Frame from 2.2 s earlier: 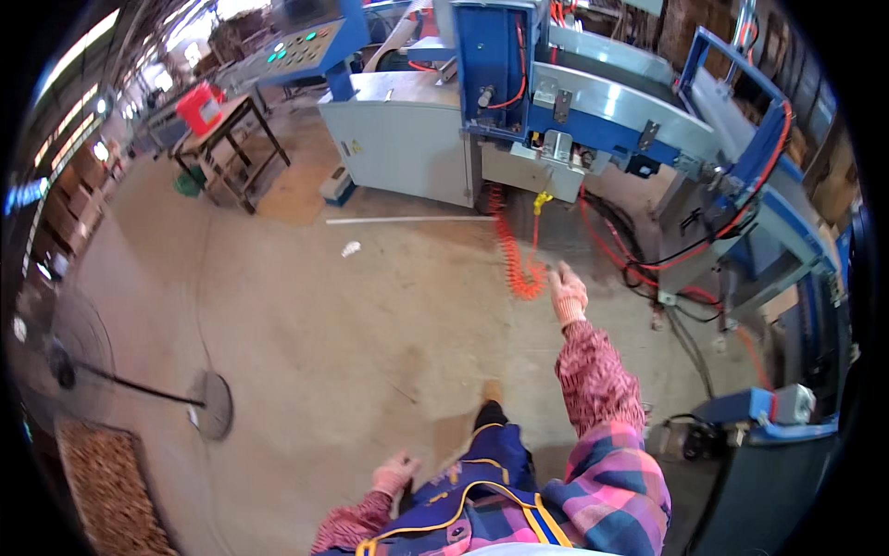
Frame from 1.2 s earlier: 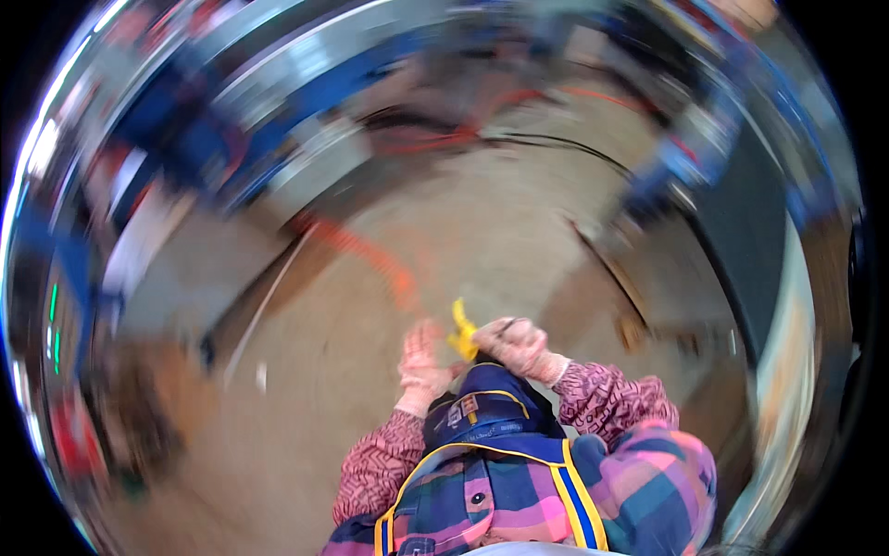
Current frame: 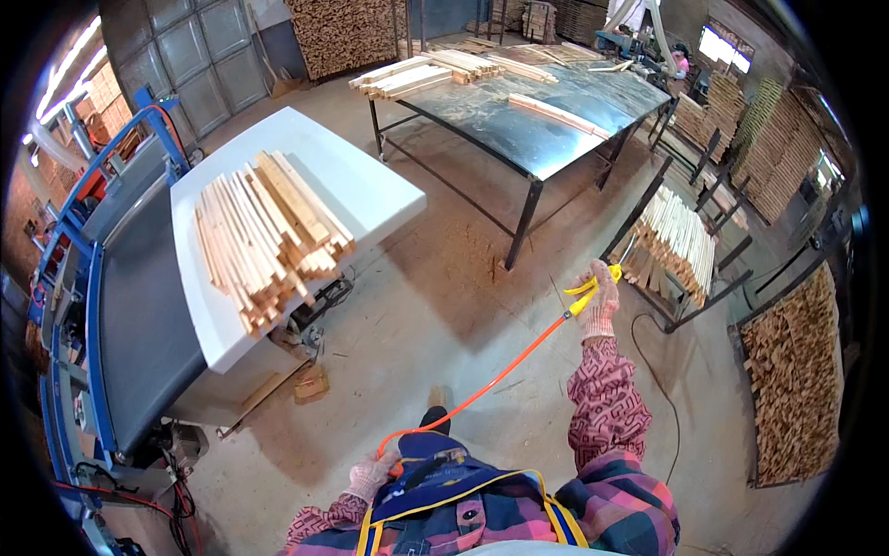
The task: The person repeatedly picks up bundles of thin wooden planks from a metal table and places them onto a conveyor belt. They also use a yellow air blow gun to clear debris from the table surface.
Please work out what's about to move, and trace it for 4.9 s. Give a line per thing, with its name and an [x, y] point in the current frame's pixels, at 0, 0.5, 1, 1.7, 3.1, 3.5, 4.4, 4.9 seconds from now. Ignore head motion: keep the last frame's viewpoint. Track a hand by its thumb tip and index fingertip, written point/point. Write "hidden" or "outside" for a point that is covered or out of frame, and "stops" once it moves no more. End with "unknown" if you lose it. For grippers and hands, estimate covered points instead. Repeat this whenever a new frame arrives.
yellow air blow gun: [594, 285] [488, 155] [511, 131] [555, 105] [637, 123] [643, 114] [642, 102] [609, 93]
orange coiled air hose: [451, 414] [442, 345] [464, 297] [522, 264] [575, 197] [577, 172] [602, 157] [575, 161]
left hand: [397, 456]/[397, 462] [462, 287]/[458, 305] [506, 202]/[510, 210] [574, 191]/[570, 197] [603, 137]/[604, 143] [604, 117]/[603, 123] [624, 109]/[624, 115] [605, 111]/[603, 118]
right hand: [599, 262]/[595, 268] [474, 161]/[483, 171] [503, 147]/[508, 154] [550, 115]/[553, 119] [640, 120]/[635, 127] [649, 111]/[642, 119] [646, 100]/[642, 106] [609, 89]/[607, 96]

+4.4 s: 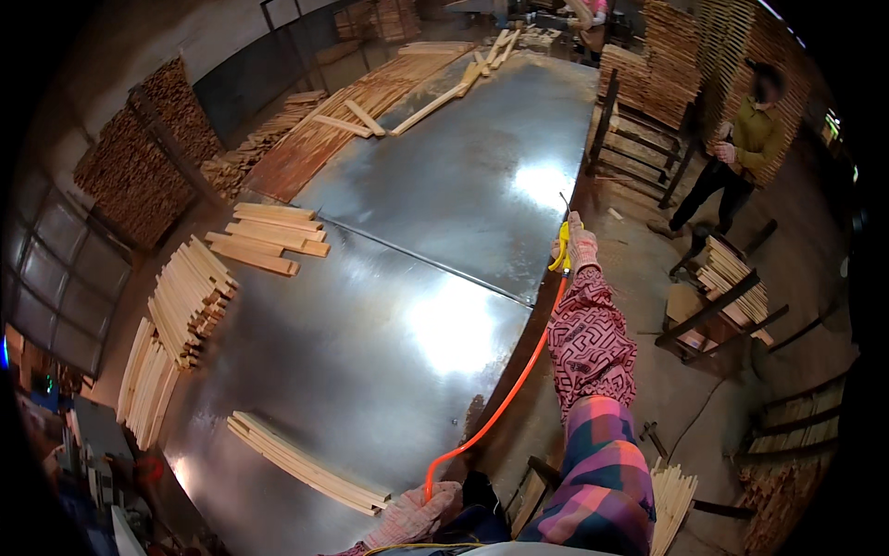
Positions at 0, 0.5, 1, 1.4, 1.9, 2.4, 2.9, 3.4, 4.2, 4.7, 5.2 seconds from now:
yellow air blow gun: [561, 246] [460, 249] [396, 284] [325, 361] [332, 329] [256, 448] hidden hidden hidden hidden hidden
orange coiled air hose: [465, 445] [408, 459] [396, 498] [346, 553] [319, 553] outside hidden hidden hidden hidden hidden
left hand: [451, 493]/[459, 489] [397, 499]/[404, 496] [378, 539]/[384, 534] outside outside outside outside unknown
right hand: [574, 208]/[563, 230] [463, 214]/[465, 233] [384, 250]/[396, 265] [306, 321]/[327, 330] [320, 272]/[334, 295] [244, 415]/[249, 422] unknown

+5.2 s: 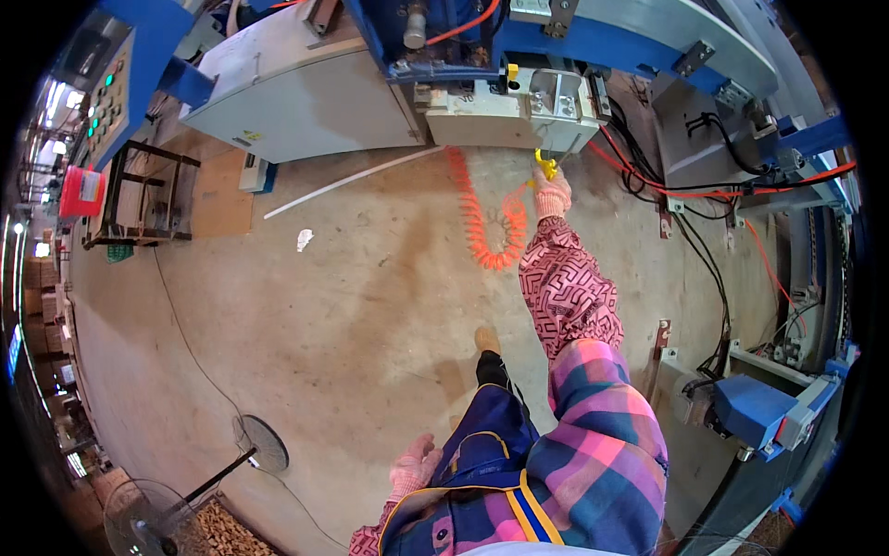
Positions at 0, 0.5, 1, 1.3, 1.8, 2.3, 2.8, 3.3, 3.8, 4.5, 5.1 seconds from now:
left hand: [438, 453]/[428, 437] [431, 417]/[422, 400] [443, 442]/[446, 416] [467, 513]/[475, 493] outside outside outside outside outside outside outside
right hand: [534, 169]/[550, 166] [486, 352]/[489, 347] [520, 444]/[529, 431] [499, 499]/[513, 488] [514, 555]/[518, 551] outside outside outside outside outside outside

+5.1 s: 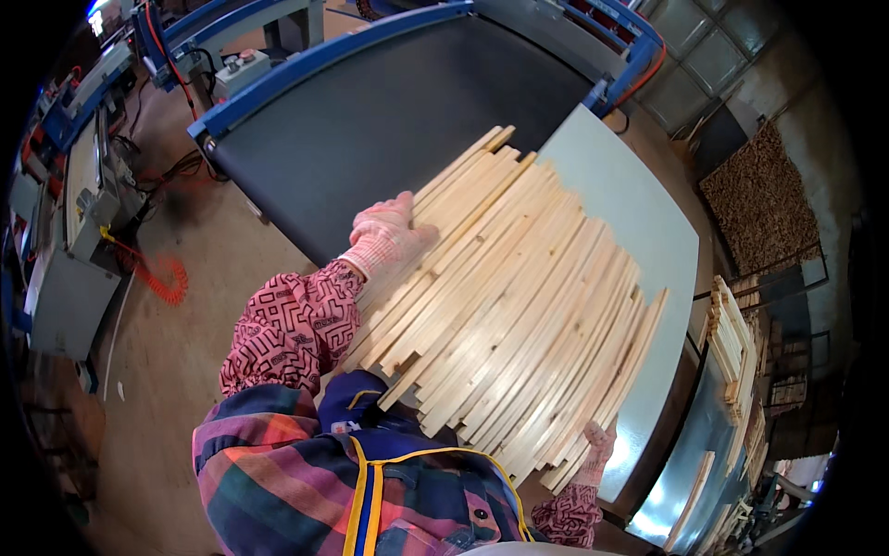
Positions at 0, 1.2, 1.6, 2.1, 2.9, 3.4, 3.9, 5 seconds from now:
left hand: [432, 230]/[399, 206] [585, 504]/[599, 498] outside outside outside outside outside outside
right hand: [601, 423]/[606, 406] [554, 510]/[571, 496] [575, 546]/[575, 543] outside outside outside outside outside

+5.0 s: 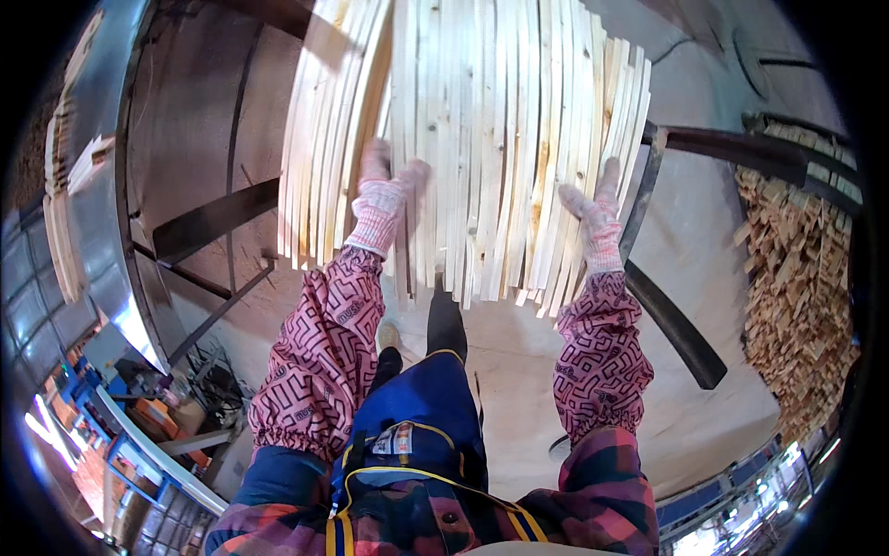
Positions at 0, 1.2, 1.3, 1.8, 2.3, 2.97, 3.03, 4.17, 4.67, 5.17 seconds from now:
bundle of thin wooden planks: outside outside outside outside outside outside outside [167, 527] stops
bundle of thin wooden planks: [503, 153] [181, 438] [141, 483] [150, 423] [111, 359] [120, 435] [125, 437] [116, 475] [120, 510] [124, 516]
left hand: [423, 165]/[381, 141] [258, 549]/[205, 496] outside/[182, 525] [180, 511]/[168, 497] [159, 530]/[154, 526] [170, 532]/[160, 522] [182, 541]/[168, 531] [165, 526]/[151, 499] [187, 529]/[175, 517] outside
right hand: [563, 190]/[607, 161] [337, 460]/[275, 381] [231, 522]/[146, 458] [119, 373]/[94, 330] [36, 380]/[61, 358] [99, 459]/[85, 424] [102, 460]/[83, 423] [110, 482]/[83, 449] [160, 525]/[131, 517] [161, 505]/[140, 491]

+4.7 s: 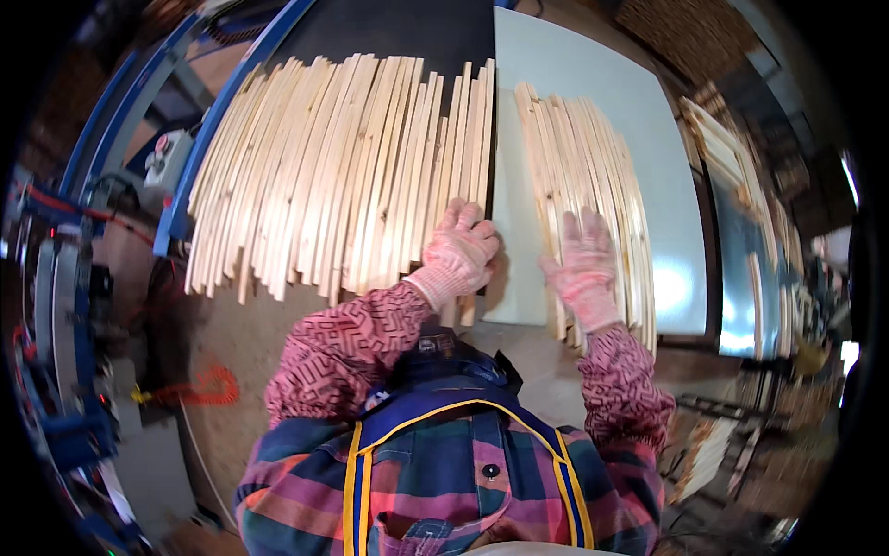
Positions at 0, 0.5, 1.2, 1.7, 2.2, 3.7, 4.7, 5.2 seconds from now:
bundle of thin wooden planks: [333, 174] [312, 174] [381, 109] [381, 109] [381, 109] hidden hidden hidden
bundle of thin wooden planks: [590, 208] [599, 219] [582, 210] [579, 227] [533, 284] hidden hidden hidden
left hand: [483, 272]/[487, 251] [419, 284]/[420, 267] [188, 165]/[170, 153] [194, 164]/[177, 141] [401, 229]/[400, 193] [648, 486]/[653, 483] [671, 484]/[664, 479] [665, 462]/[655, 464]
right hand: [557, 257]/[574, 214] [523, 243]/[532, 212] [563, 300]/[594, 266] [544, 302]/[575, 272] [504, 361]/[518, 338] [541, 516]/[538, 515] [646, 518]/[646, 517] [668, 503]/[661, 502]

